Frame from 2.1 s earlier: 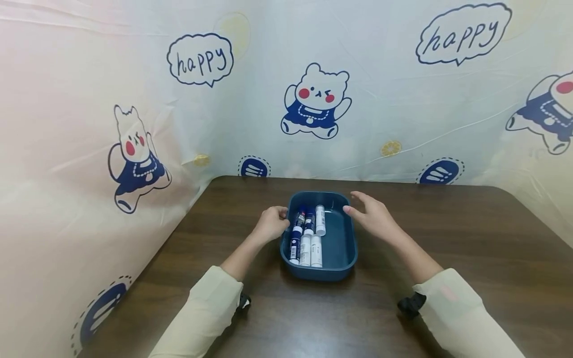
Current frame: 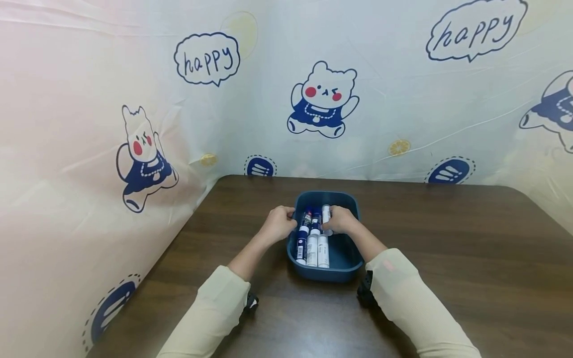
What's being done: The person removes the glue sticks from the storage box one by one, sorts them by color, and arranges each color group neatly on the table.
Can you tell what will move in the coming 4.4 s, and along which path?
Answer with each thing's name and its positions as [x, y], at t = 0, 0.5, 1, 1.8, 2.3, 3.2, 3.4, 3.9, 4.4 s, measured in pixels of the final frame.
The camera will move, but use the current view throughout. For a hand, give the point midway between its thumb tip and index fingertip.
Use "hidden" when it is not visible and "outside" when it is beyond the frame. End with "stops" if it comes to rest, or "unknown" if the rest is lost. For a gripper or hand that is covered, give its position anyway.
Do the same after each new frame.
white glue stick: [327, 220] [328, 217] [326, 208] [333, 191] [350, 183] [372, 198] [373, 204] [375, 214] [375, 217]
right hand: [317, 218] [320, 215] [319, 206] [326, 192] [344, 184] [366, 200] [367, 204] [367, 213] [368, 216]

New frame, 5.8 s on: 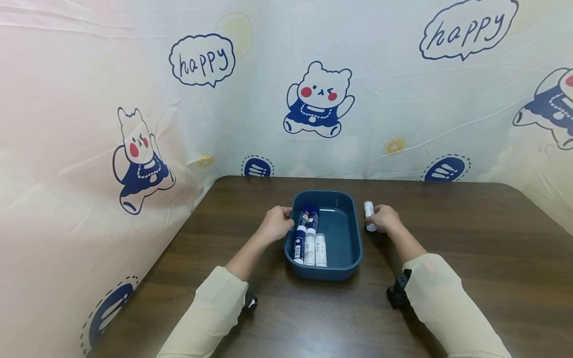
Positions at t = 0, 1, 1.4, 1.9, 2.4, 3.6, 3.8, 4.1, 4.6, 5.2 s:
right hand: [365, 216] [351, 194] [340, 198] [327, 204] [317, 211] [308, 233] [308, 236] [310, 237] [313, 248] [314, 241]

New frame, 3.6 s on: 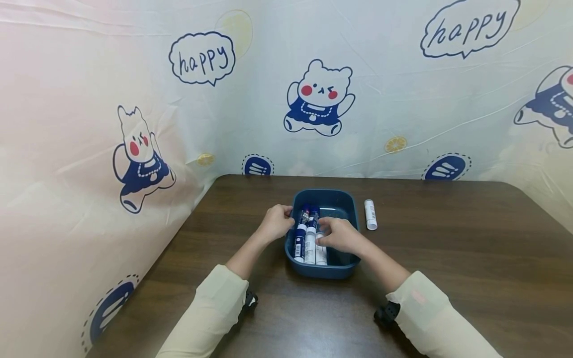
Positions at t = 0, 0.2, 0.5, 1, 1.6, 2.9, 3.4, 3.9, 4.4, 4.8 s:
white glue stick: [321, 250] [321, 249] [322, 250] [327, 249] [328, 247] [321, 235] [322, 228] [327, 221] [345, 215] [356, 211]
right hand: [308, 232] [309, 235] [311, 236] [313, 247] [315, 240] [310, 227] [312, 218] [319, 211] [337, 205] [350, 202]

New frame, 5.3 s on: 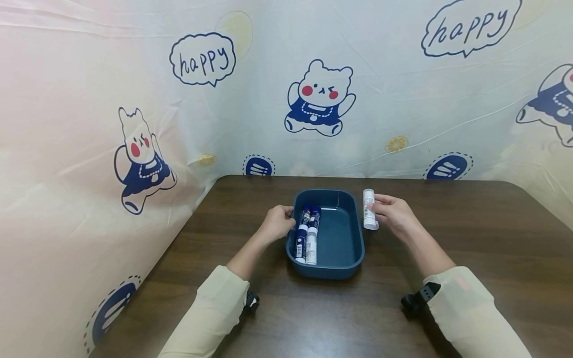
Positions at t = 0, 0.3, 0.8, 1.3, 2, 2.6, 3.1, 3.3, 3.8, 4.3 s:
white glue stick: [369, 209] [376, 207] [383, 208] [386, 211] [384, 215] stops
right hand: [363, 200] [370, 199] [376, 202] [380, 207] [378, 211] stops

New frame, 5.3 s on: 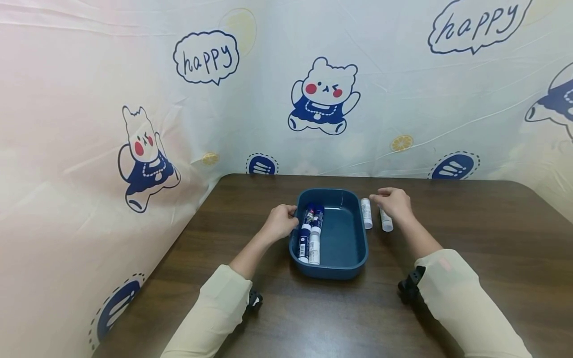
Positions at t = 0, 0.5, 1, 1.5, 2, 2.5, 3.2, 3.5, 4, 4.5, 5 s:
right hand: [368, 194] [354, 193] [334, 200] [324, 210] [315, 221] [308, 230] [306, 241] [307, 242] [306, 252] [308, 247] [308, 244]

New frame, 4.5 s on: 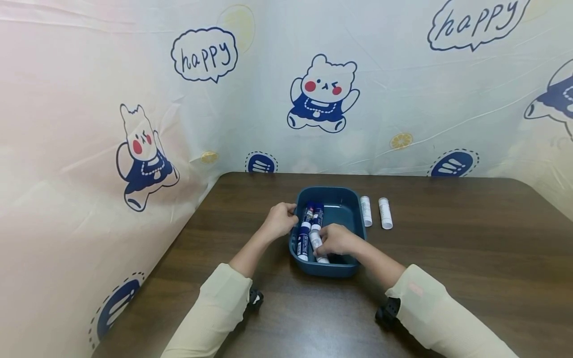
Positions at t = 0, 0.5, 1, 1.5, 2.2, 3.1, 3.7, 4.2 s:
white glue stick: [319, 247] [317, 245] [317, 241] [315, 229] [324, 218] [357, 201] [378, 199] [392, 199]
right hand: [308, 245] [308, 242] [306, 236] [307, 224] [317, 213] [350, 196] [371, 194] [387, 195]

